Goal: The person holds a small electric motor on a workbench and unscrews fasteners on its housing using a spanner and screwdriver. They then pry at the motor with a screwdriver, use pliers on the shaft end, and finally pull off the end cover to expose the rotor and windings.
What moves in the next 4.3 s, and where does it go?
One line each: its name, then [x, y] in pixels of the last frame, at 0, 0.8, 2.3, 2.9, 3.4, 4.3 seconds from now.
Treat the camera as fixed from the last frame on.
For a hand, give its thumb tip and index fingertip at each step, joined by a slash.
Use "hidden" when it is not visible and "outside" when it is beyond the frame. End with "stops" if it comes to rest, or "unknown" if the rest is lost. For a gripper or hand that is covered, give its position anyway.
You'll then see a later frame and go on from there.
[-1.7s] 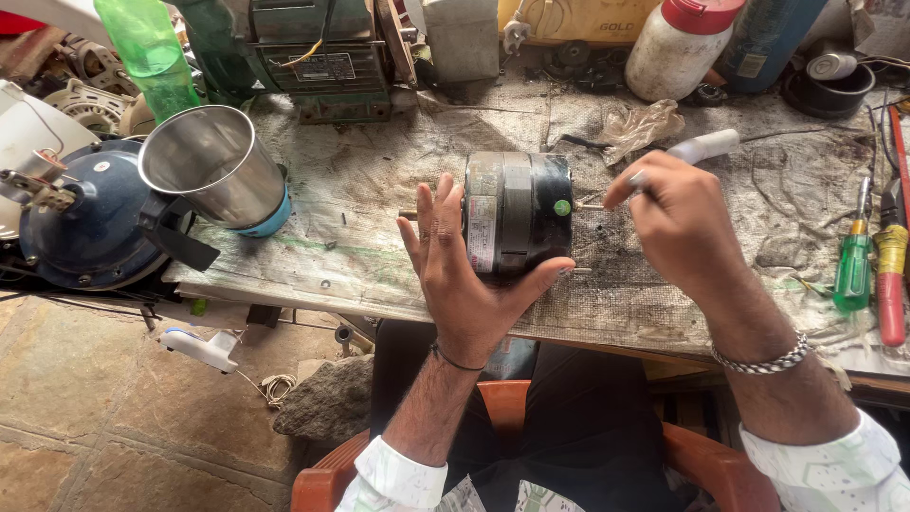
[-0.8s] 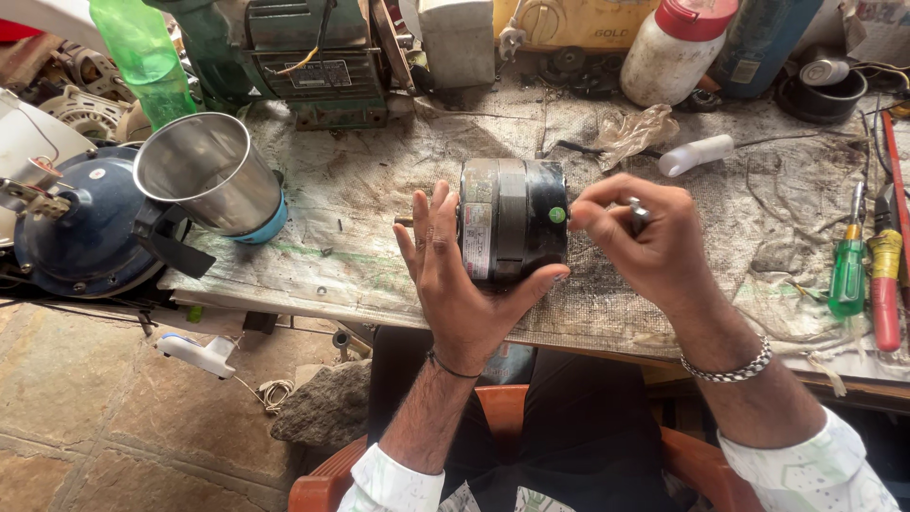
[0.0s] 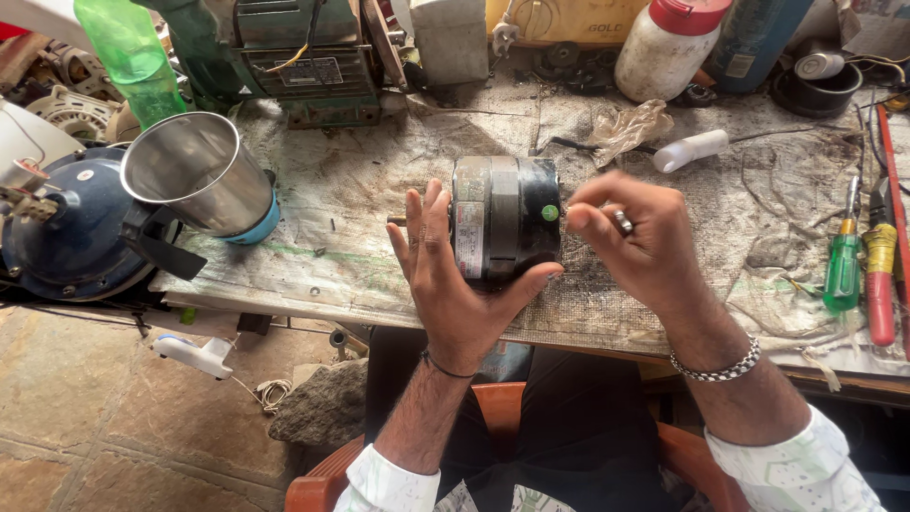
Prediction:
small steel spanner: [623, 222] [623, 227] [622, 228] [642, 219] stops
right hand: [572, 212]/[573, 213] [583, 209]/[575, 195] [569, 217]/[572, 215] [579, 217]/[580, 214] [577, 230]/[584, 197] [584, 216]/[574, 210]

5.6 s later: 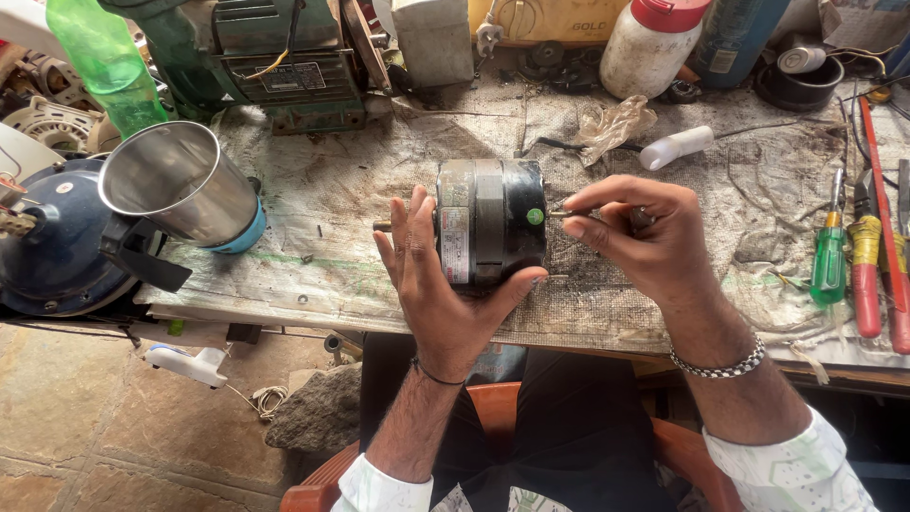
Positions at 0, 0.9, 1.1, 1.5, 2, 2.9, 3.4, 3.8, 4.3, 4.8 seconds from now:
small steel spanner: [640, 216] [635, 216] [633, 219] [628, 221] [641, 218] [647, 216] [620, 214] [605, 204] [588, 271] [613, 246]
right hand: [573, 229]/[574, 211] [567, 232]/[573, 212] [569, 220]/[570, 214] [574, 216]/[572, 223] [568, 229]/[576, 212] [583, 212]/[571, 192] [558, 221]/[559, 220] [552, 224]/[554, 217] [550, 214]/[555, 218] [579, 217]/[580, 218]

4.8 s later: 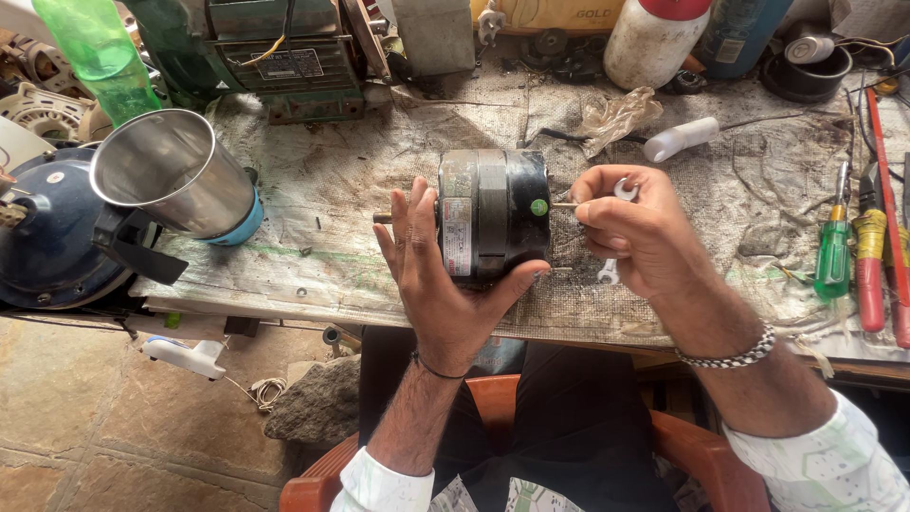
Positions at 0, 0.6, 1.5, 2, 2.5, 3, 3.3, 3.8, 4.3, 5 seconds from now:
small steel spanner: [616, 239] [764, 184] [672, 210] [615, 272] [640, 253] [601, 227] [568, 211] [567, 228] [566, 252] [554, 272]
right hand: [582, 209]/[582, 211] [742, 211]/[756, 200] [671, 216]/[661, 200] [604, 282]/[580, 251] [596, 265]/[584, 253] [571, 231]/[607, 192] [552, 210]/[558, 163] [554, 238]/[554, 193] [546, 264]/[557, 237] [532, 274]/[538, 276]

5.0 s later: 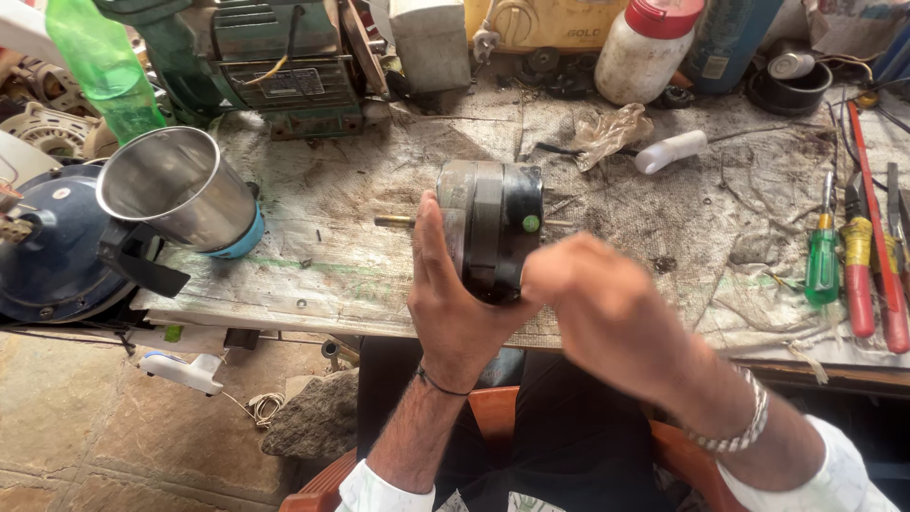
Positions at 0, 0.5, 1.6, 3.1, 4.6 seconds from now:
small black and grey electric motor: [489, 228] [493, 215] stops
small steel spanner: [551, 282] [545, 293] [573, 228] [610, 248] [570, 252]
left hand: [551, 280]/[430, 214] [549, 272]/[429, 190] [554, 266]/[437, 182] stops
right hand: [529, 285]/[535, 286] [523, 367]/[523, 366] [604, 211]/[596, 196] [582, 245]/[577, 238] [584, 241]/[584, 236]

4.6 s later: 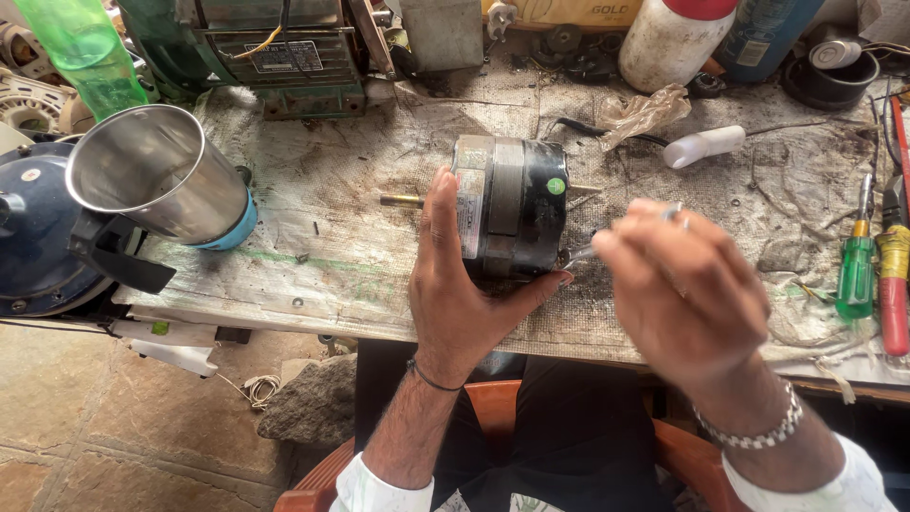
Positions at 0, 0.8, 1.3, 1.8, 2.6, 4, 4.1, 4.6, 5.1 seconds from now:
small steel spanner: [586, 253] [589, 276] [619, 280] [630, 269] [625, 272] [634, 272] [628, 268] [631, 273] [635, 272]
right hand: [601, 242]/[603, 237] [607, 306]/[610, 274] [566, 269]/[570, 265] [562, 278]/[563, 259] [567, 273]/[571, 256] [573, 287]/[583, 249] [572, 274]/[573, 257] [572, 281]/[576, 247] [572, 285]/[575, 248]

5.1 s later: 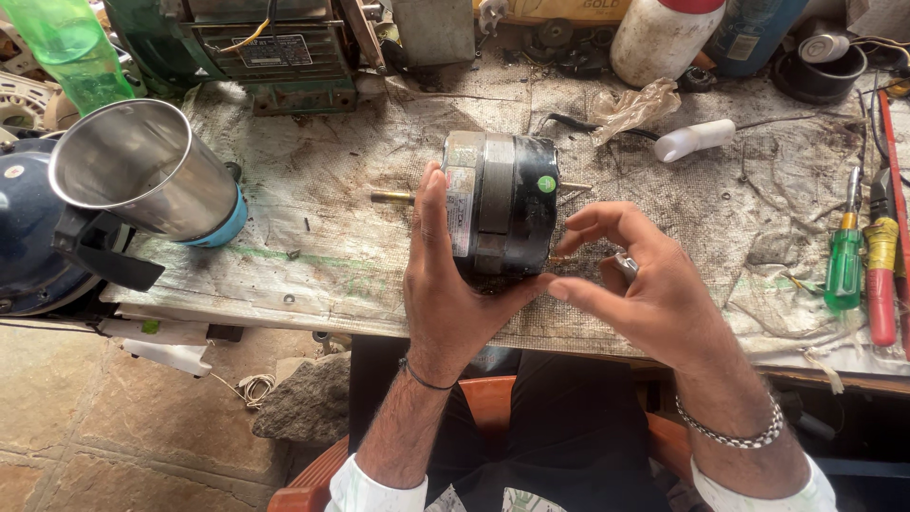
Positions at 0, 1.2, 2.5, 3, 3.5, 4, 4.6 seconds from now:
small steel spanner: [627, 266] [608, 274] [626, 272] [619, 266] [607, 272] [626, 262] [634, 260]
right hand: [565, 279]/[567, 243] [562, 273]/[570, 252] [573, 270]/[576, 256] [568, 276]/[564, 259] stops

